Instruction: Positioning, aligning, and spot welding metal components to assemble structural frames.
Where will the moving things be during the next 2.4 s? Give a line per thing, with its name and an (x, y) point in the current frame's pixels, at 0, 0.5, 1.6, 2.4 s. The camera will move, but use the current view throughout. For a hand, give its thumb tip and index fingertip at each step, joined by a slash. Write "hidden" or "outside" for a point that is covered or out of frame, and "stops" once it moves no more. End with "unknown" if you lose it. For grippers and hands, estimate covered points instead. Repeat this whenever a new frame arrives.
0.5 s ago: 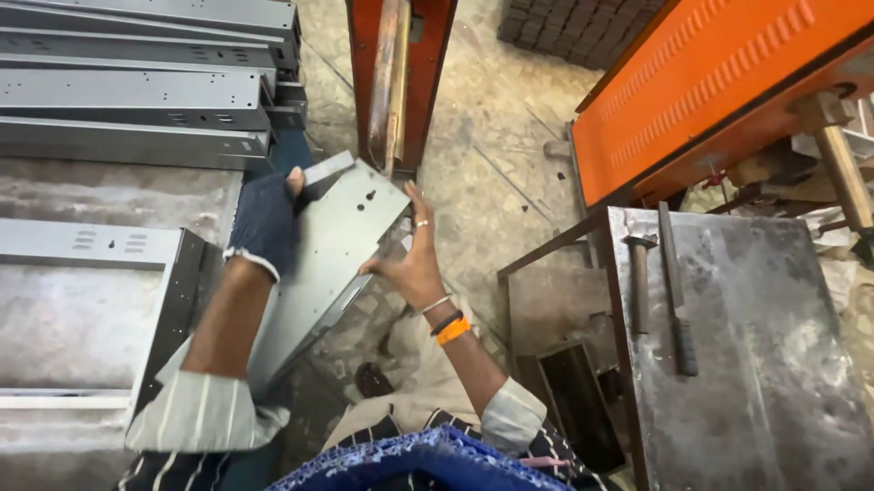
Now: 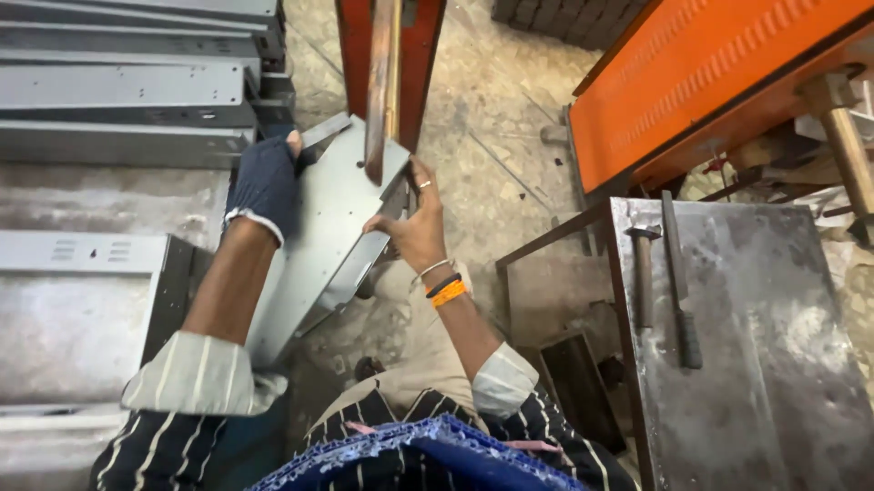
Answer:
grey perforated sheet-metal frame: (321, 239) (314, 256) (333, 260) (338, 261)
small flat metal strip: (325, 131) (332, 187) (421, 186) hidden
left hand: (299, 134)/(301, 163) (305, 171)/(314, 197) (346, 202)/(335, 160) (354, 206)/(328, 161)
right hand: (357, 226)/(403, 156) (359, 234)/(412, 158) (432, 197)/(427, 183) (410, 170)/(401, 157)

